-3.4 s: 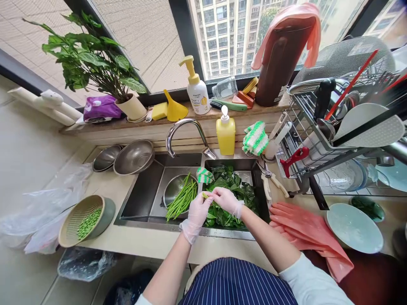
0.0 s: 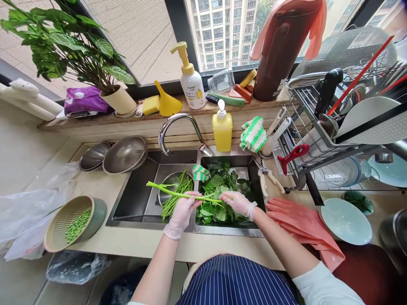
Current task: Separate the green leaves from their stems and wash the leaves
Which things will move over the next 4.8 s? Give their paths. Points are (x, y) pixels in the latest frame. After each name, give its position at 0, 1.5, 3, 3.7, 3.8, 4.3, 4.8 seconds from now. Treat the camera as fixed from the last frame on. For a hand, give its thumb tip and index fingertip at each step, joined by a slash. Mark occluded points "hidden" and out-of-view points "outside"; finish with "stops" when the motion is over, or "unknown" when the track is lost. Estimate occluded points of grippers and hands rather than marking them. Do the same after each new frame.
long green vegetable stem: (184, 195) (188, 204) hidden hidden hidden hidden hidden
green vegetable stem: hidden hidden hidden hidden hidden (241, 197) (218, 178)
left hand: (197, 196)/(198, 195) (206, 198)/(206, 198) (214, 201)/(216, 205) (225, 215)/(229, 202) (223, 216)/(225, 204) (229, 202)/(233, 193) (221, 179)/(223, 176)
right hand: (224, 196)/(221, 200) (220, 197)/(218, 200) (218, 199)/(216, 202) (238, 195)/(243, 190) (246, 206)/(247, 203) (247, 205)/(247, 208) (241, 185)/(238, 184)

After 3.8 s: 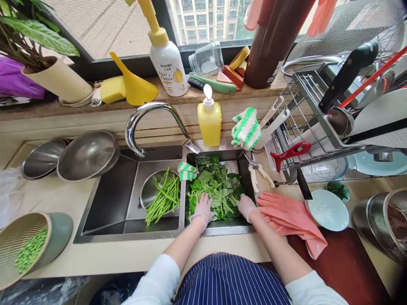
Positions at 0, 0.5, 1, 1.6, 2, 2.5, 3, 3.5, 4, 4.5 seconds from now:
green vegetable stem: hidden (232, 195) (207, 181) (198, 191) (189, 189) (188, 189) (192, 186) (193, 192) (193, 194) (163, 190)
left hand: (214, 214)/(215, 201) (219, 201)/(223, 191) (210, 182)/(213, 179) (201, 191)/(202, 191) (187, 186)/(187, 186) (199, 191)/(198, 191) (203, 191)/(200, 192) (204, 195)/(203, 196) (202, 204)/(202, 207) (167, 203)/(165, 202)
right hand: (236, 201)/(237, 198) (239, 203)/(238, 205) (233, 188)/(230, 187) (221, 181)/(219, 185) (218, 197)/(218, 200) (216, 196)/(214, 202) (208, 202)/(202, 204) unknown

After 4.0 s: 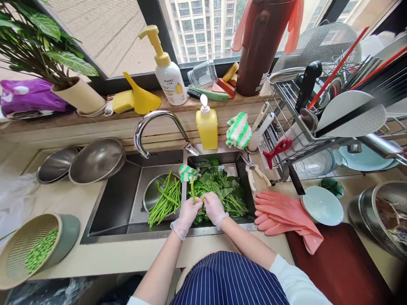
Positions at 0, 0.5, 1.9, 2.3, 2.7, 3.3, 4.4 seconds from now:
green vegetable stem: (193, 194) (165, 192) hidden hidden hidden hidden hidden
green vegetable stem: hidden hidden (199, 184) (203, 189) (198, 192) (194, 192) (164, 196)
left hand: (201, 203)/(201, 205) (168, 204)/(166, 204) (208, 186)/(208, 184) (206, 186)/(208, 188) (194, 182)/(196, 183) (196, 190)/(194, 190) (174, 204)/(172, 199)
right hand: (203, 200)/(199, 203) (240, 208)/(238, 207) (210, 188)/(209, 192) (217, 178)/(215, 183) (219, 192)/(219, 197) unknown

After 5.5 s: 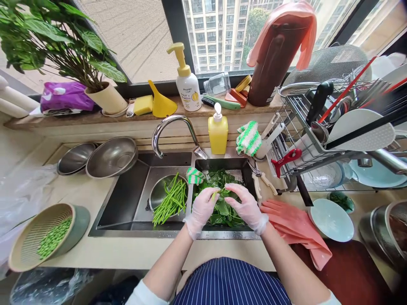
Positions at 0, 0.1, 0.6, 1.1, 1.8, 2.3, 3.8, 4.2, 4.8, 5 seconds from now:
green vegetable stem: (217, 196) (217, 195) (210, 198) (203, 194) (201, 196) (199, 196) (165, 195) hidden hidden hidden
green vegetable stem: hidden hidden hidden hidden hidden hidden hidden hidden (232, 199) (224, 194)
left hand: (217, 195)/(221, 191) (215, 194)/(219, 192) (209, 197)/(210, 199) (211, 193)/(206, 195) (204, 194)/(201, 194) (203, 192)/(199, 195) (168, 202)/(165, 201) (213, 218)/(215, 205) (227, 203)/(230, 193) (222, 193)/(227, 189)
right hand: (225, 199)/(223, 190) (220, 197)/(217, 189) (229, 181)/(226, 184) (214, 203)/(212, 204) (216, 205)/(216, 211) (215, 200)/(216, 205) (236, 195)/(236, 193) unknown

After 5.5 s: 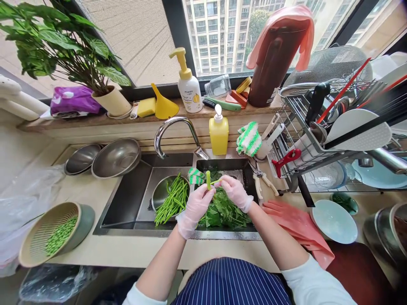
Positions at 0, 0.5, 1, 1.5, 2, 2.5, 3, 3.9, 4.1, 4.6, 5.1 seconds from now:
green vegetable stem: (209, 185) (200, 190) (203, 196) (200, 195) (191, 199) (180, 211) (171, 194) hidden hidden hidden hidden
thin green vegetable stem: hidden hidden hidden hidden hidden hidden hidden (223, 179) (218, 180) (206, 191) (204, 199)
left hand: (215, 191)/(215, 195) (204, 186)/(203, 190) (206, 191)/(204, 193) (205, 191)/(203, 193) (198, 197)/(197, 197) (187, 206)/(189, 205) (175, 202)/(171, 199) (218, 192)/(219, 194) (221, 195)/(219, 201) (210, 183)/(209, 183) (196, 191)/(197, 193)
right hand: (222, 181)/(218, 186) (214, 199)/(210, 197) (225, 186)/(221, 190) (216, 201)/(214, 207) (209, 205)/(207, 208) (219, 195)/(214, 194) (230, 194)/(228, 194) (235, 188)/(232, 190) (226, 193)/(224, 192) (217, 205)/(215, 209) (226, 197)/(222, 204)

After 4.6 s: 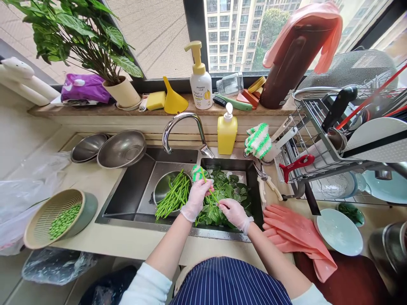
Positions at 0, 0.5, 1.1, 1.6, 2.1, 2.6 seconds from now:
thin green vegetable stem: (209, 190) (207, 198) (209, 201) (207, 203) (174, 186) hidden
left hand: (214, 182)/(213, 182) (200, 188)/(201, 190) (213, 201)/(213, 198) (206, 200)/(208, 198) (178, 187)/(178, 182) (211, 213)/(215, 201)
right hand: (219, 205)/(217, 208) (228, 197)/(224, 204) (215, 207)/(209, 207) (212, 208)/(207, 210) (231, 193)/(230, 190) (228, 177)/(228, 177)

